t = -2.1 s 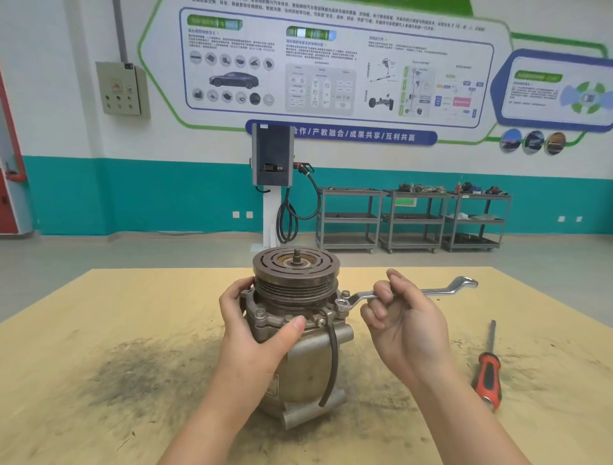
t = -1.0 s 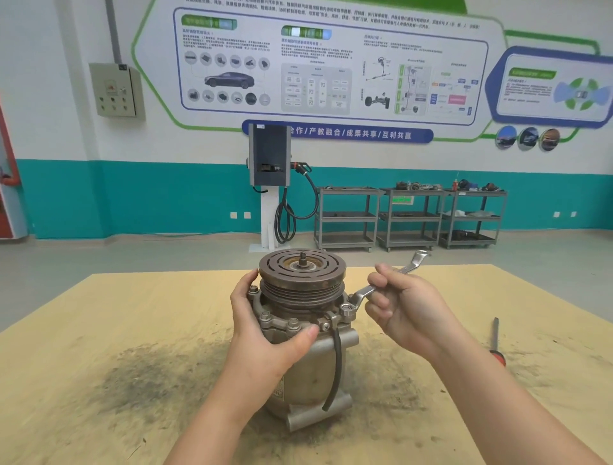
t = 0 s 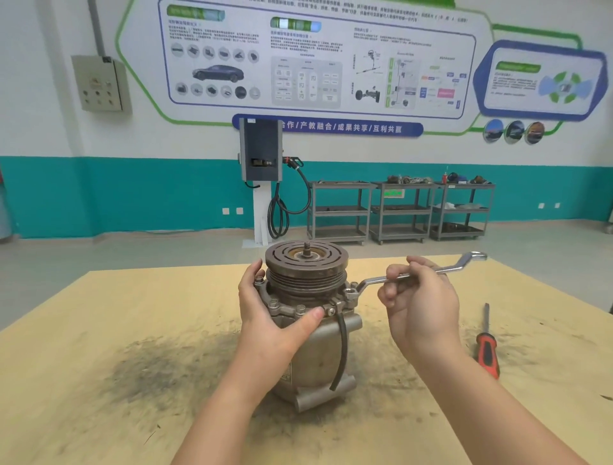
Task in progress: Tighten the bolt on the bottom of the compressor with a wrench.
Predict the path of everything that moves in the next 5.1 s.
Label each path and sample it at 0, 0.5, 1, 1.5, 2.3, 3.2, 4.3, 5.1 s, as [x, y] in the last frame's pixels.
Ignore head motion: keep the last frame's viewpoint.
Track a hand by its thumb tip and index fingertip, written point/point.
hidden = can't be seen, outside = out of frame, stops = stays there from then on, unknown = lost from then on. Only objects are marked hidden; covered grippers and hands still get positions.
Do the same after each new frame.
silver offset ring wrench: [414, 274] [399, 318] [384, 269] [424, 342] [406, 269] [423, 268] [385, 283] [402, 315]
metal compressor with pulley: [308, 326] [310, 327] [310, 325] [312, 325] [312, 326] [301, 319] [292, 311] [295, 313]
left hand: [327, 316]/[266, 257] [325, 313]/[267, 257] [324, 313]/[268, 257] [328, 316]/[267, 257] [326, 316]/[266, 262] [293, 304]/[240, 256] [315, 310]/[256, 253] [315, 312]/[249, 251]
right hand: [409, 271]/[409, 260] [397, 286]/[382, 292] [378, 255]/[378, 254] [396, 302]/[396, 310] [387, 255]/[381, 251] [407, 252]/[396, 242] [367, 272]/[361, 262] [371, 292]/[357, 289]

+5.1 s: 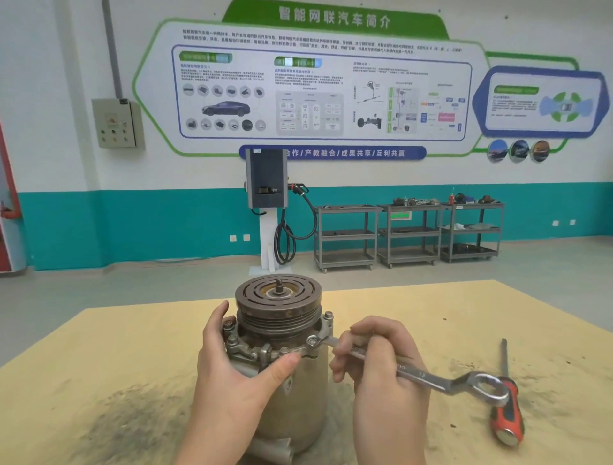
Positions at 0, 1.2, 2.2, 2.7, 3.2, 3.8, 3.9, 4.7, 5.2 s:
silver offset ring wrench: [400, 369] [387, 318] [393, 322] [399, 338] [400, 322] [409, 307] [401, 309] [340, 416] [376, 319]
left hand: [301, 366]/[233, 294] [293, 352]/[223, 304] [268, 362]/[234, 296] [270, 361]/[226, 298] [270, 365]/[228, 301] [268, 356]/[236, 300] [267, 351]/[239, 303] [310, 372]/[205, 304] [293, 370]/[224, 296]
right hand: [365, 339]/[347, 339] [371, 304]/[366, 295] [386, 317]/[383, 303] [393, 321]/[385, 322] [391, 306]/[380, 305] [404, 295]/[397, 293] [394, 298]/[387, 296] [299, 377]/[296, 369] [370, 303]/[362, 299]

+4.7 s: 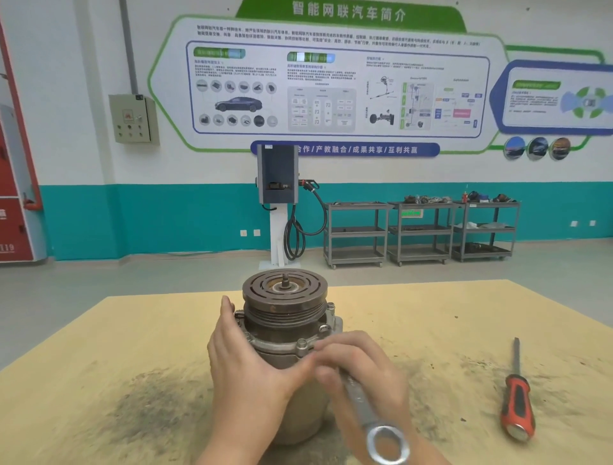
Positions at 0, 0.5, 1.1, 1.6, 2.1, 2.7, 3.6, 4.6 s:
silver offset ring wrench: [357, 398] [391, 310] [402, 376] [403, 314] [407, 354] [380, 409] [386, 314] [411, 345]
left hand: [326, 358]/[226, 291] [310, 356]/[243, 285] [324, 362]/[240, 285] [324, 360]/[243, 286] [319, 357]/[241, 283] [289, 359]/[245, 287] [316, 368]/[256, 291] [332, 389]/[250, 295]
right hand: [318, 360]/[314, 354] [385, 295]/[378, 291] [374, 332]/[352, 343] [392, 292]/[384, 294] [383, 320]/[373, 325] [330, 361]/[313, 357] [381, 302]/[383, 302] [402, 320]/[379, 326]

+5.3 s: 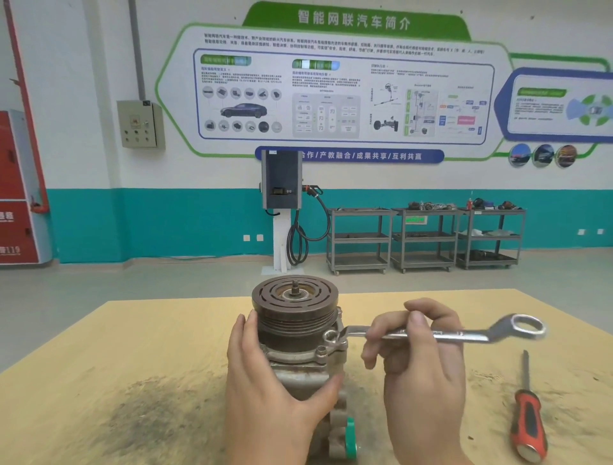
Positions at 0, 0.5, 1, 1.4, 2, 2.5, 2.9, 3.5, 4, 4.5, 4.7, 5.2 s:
silver offset ring wrench: [431, 336] [389, 332] [412, 349] [402, 328] [420, 368] [422, 332] [428, 317] [415, 314] [432, 349] [405, 321] [415, 393] [424, 316]
metal compressor with pulley: [297, 369] [296, 372] [297, 372] [306, 371] [307, 370] [310, 369] [310, 365] stops
left hand: [356, 395]/[275, 308] [343, 387]/[256, 314] [344, 380]/[264, 311] [320, 382]/[241, 301] [337, 379]/[247, 305] [314, 365]/[249, 301] [281, 347]/[255, 302] [303, 362]/[285, 313] [300, 352]/[273, 309] stops
right hand: [417, 309]/[408, 309] [380, 319]/[378, 315] [396, 321]/[383, 327] [398, 315]/[392, 309] [403, 335]/[385, 334] [423, 311]/[411, 313] [420, 301]/[412, 300] [410, 298]/[404, 300] [418, 322]/[406, 324] [405, 307]/[396, 309] [377, 344]/[357, 353] [415, 300]/[408, 297]

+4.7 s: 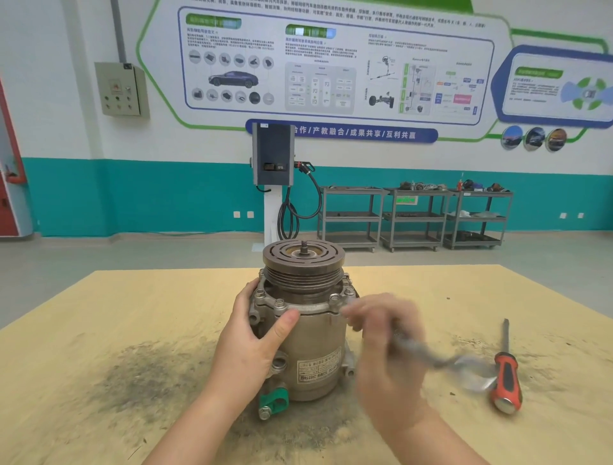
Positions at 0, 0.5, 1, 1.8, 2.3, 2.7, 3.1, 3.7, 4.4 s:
silver offset ring wrench: [410, 345] [419, 279] [364, 361] [401, 282] [393, 306] [405, 286] [414, 296] [402, 347] [412, 288]
left hand: [295, 315]/[268, 273] [295, 314]/[267, 274] [296, 315]/[266, 274] [297, 309]/[266, 275] [334, 326]/[327, 286] [342, 334]/[342, 286] [337, 319]/[339, 295] [317, 329]/[267, 277] [304, 322]/[262, 271]
right hand: [374, 301]/[354, 310] [410, 265]/[404, 261] [326, 319]/[319, 321] [393, 272]/[388, 271] [394, 274]/[379, 279] [386, 270]/[389, 264] [393, 285]/[393, 278] [360, 281]/[345, 286] [392, 273]/[384, 264]

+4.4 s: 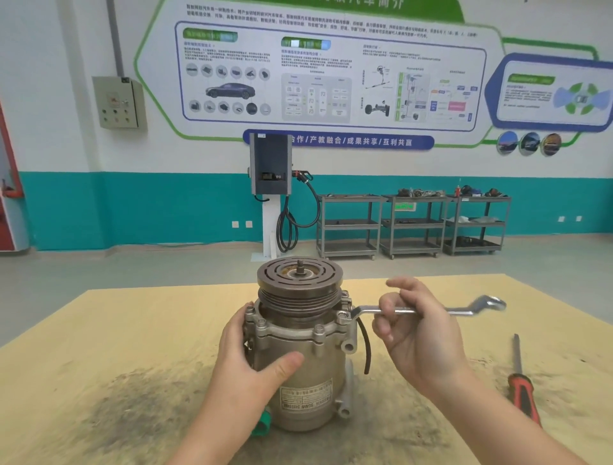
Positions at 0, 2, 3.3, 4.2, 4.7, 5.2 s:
silver offset ring wrench: [420, 311] [359, 407] [441, 378] [418, 416] [436, 320] [428, 322]
metal compressor with pulley: [301, 347] [301, 359] [305, 361] stops
left hand: [306, 355]/[260, 296] [322, 368]/[268, 295] [353, 361]/[267, 314] [359, 362]/[269, 313] [348, 354]/[267, 312] [349, 357]/[267, 314]
right hand: [398, 294]/[389, 286] [337, 392]/[339, 409] [406, 326]/[391, 328] [369, 367]/[347, 359] [415, 306]/[420, 301] [408, 310]/[411, 304]

